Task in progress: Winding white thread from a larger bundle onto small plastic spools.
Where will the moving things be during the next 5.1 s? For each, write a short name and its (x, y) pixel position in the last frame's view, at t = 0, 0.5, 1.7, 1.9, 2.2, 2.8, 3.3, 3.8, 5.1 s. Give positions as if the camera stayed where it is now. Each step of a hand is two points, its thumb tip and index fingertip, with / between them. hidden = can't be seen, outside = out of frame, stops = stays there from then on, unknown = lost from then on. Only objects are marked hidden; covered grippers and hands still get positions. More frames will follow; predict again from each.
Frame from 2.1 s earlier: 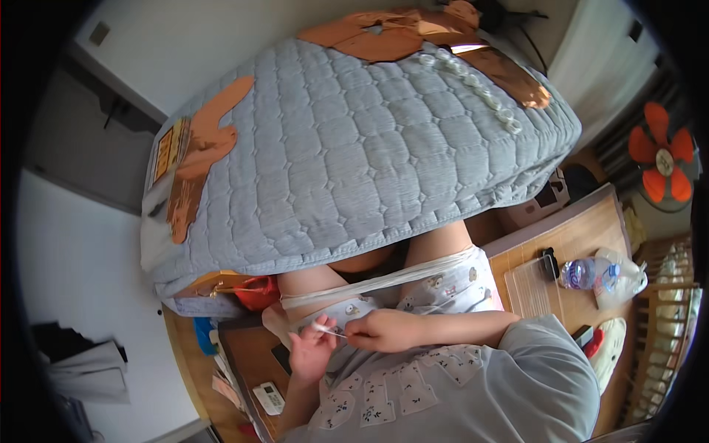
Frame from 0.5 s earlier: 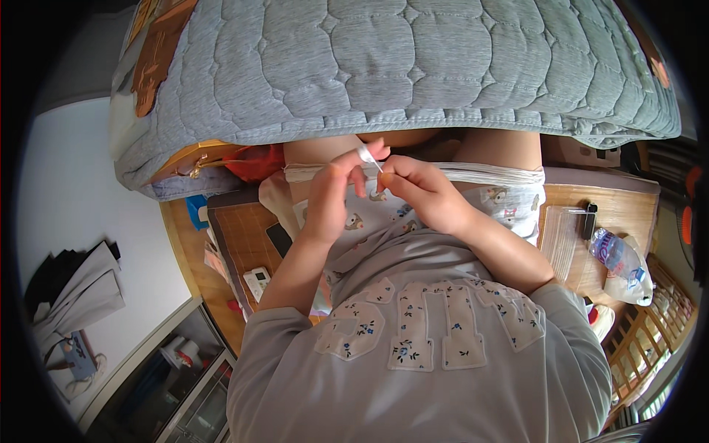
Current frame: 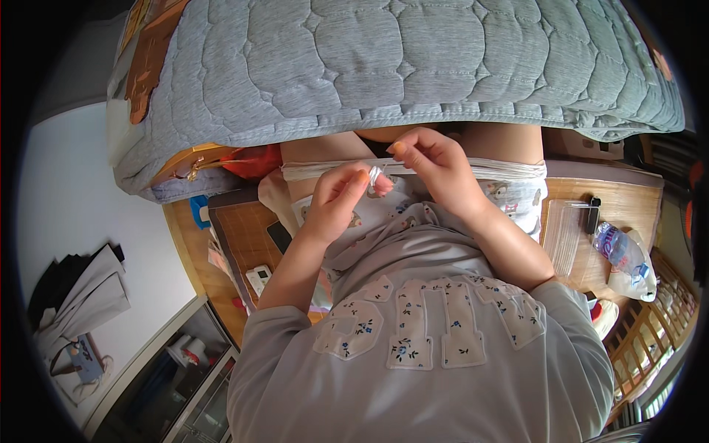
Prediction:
white thread length: (374, 176) (380, 175) (385, 173) (387, 170) (442, 144) hidden hidden hidden hidden
left hand: (367, 178)/(382, 185) (383, 191)/(391, 185) (378, 182)/(365, 165) (383, 179)/(373, 157) (396, 188)/(387, 149) (410, 189)/(414, 184) (416, 180)/(423, 184) (402, 167)/(404, 149) (404, 165)/(402, 160)
right hand: (399, 149)/(393, 152) (402, 165)/(386, 164) (405, 179)/(386, 170) (403, 173)/(396, 170) (473, 137)/(471, 132) unknown

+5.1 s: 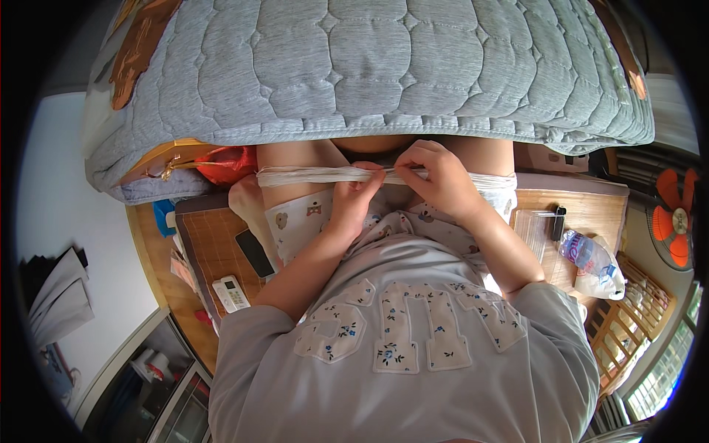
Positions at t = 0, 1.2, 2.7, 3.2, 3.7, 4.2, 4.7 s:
white thread length: (390, 171) (393, 200) (218, 181) (220, 188) (355, 187) (362, 192) (355, 183)
left hand: (381, 175)/(379, 170) (396, 205)/(403, 189) (140, 180)/(155, 196) (132, 188)/(145, 205) (200, 210)/(195, 215) (351, 195)/(345, 143) (343, 172)/(335, 139)
right hand: (404, 172)/(403, 166) (364, 291)/(340, 283) unknown

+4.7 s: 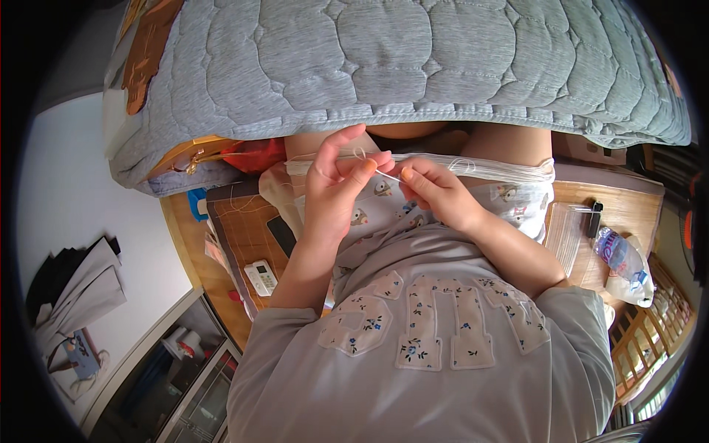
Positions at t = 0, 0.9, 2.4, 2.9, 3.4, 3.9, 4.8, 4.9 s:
white thread length: (383, 174) (390, 171) (376, 176) (383, 178) (381, 149) (375, 195) (374, 189) (379, 158)
left hand: (369, 164)/(361, 128) (384, 176)/(385, 141) (370, 158)/(367, 131) (350, 178)/(374, 120) (357, 197)/(350, 130) (371, 183)/(382, 144) (369, 188)/(375, 138) (354, 193)/(357, 123)
right hand: (404, 176)/(393, 182) (412, 160)/(407, 168) (388, 183)/(389, 197) (391, 185)/(389, 200) (396, 174)/(394, 187) (396, 178)/(395, 190) (391, 185)/(385, 197) (388, 189)/(384, 202)

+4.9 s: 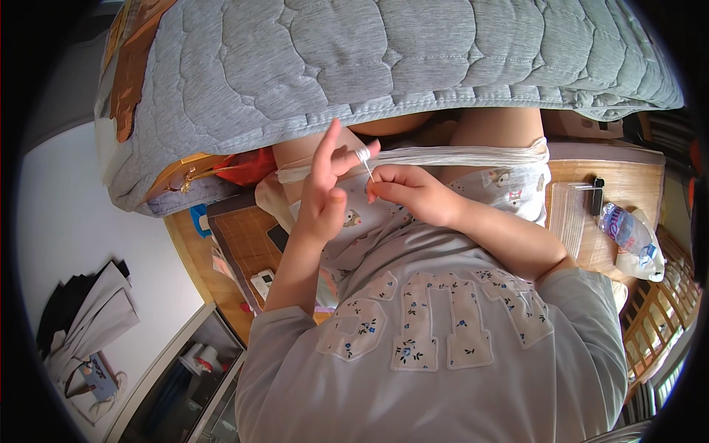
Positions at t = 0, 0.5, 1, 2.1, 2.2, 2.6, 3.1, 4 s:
white thread length: (362, 156) (371, 161) (372, 179) (384, 217) (386, 222) (391, 233) (380, 190) hidden
left hand: (336, 194)/(337, 125) (363, 180)/(364, 134) (364, 176)/(376, 159) (385, 231)/(376, 151) (388, 236)/(384, 158) (390, 242)/(394, 185) (379, 207)/(345, 172) (408, 195)/(400, 183)
right hand: (376, 187)/(374, 200) (373, 185)/(370, 195) (380, 166)/(380, 172) (395, 212)/(388, 208) (394, 217)/(388, 212) (399, 230)/(397, 226) (408, 172)/(397, 162) unknown

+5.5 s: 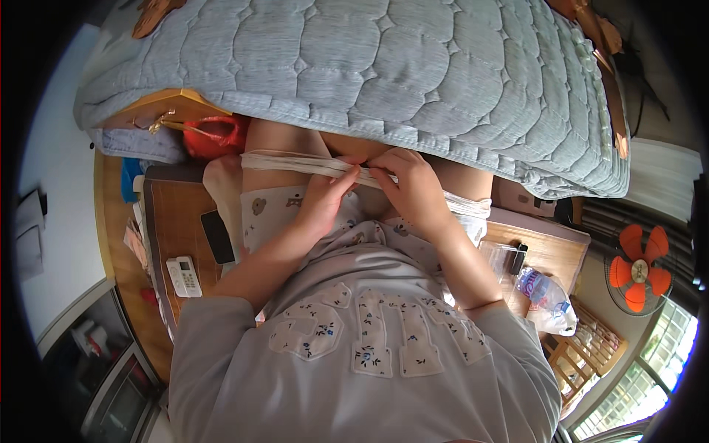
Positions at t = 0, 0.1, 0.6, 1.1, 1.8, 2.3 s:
white thread length: hidden hidden (366, 168) (367, 168) (421, 162) (395, 216)
left hand: (352, 168)/(358, 159) (354, 170)/(358, 159) (357, 169)/(355, 156) (357, 171)/(355, 157) (371, 209)/(377, 211) (422, 235)/(430, 205)
right hand: (378, 172)/(377, 165) (376, 173)/(376, 166) (378, 168)/(378, 163) (377, 168)/(378, 161) (474, 174)/(477, 171) (406, 238)/(415, 227)

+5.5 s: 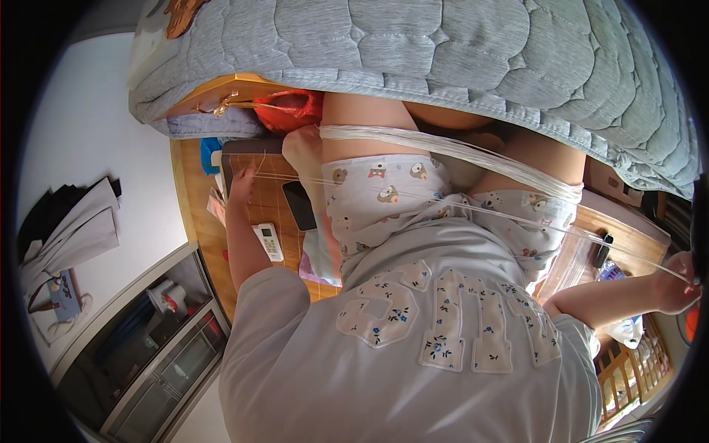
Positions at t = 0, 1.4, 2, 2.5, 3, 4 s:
white thread length: (465, 206) (449, 159) (448, 175) (438, 174) (454, 140) hidden
left hand: (253, 164)/(255, 170) (435, 140)/(434, 104) (446, 155)/(452, 131) (429, 144)/(447, 135) (452, 159)/(452, 115) unknown

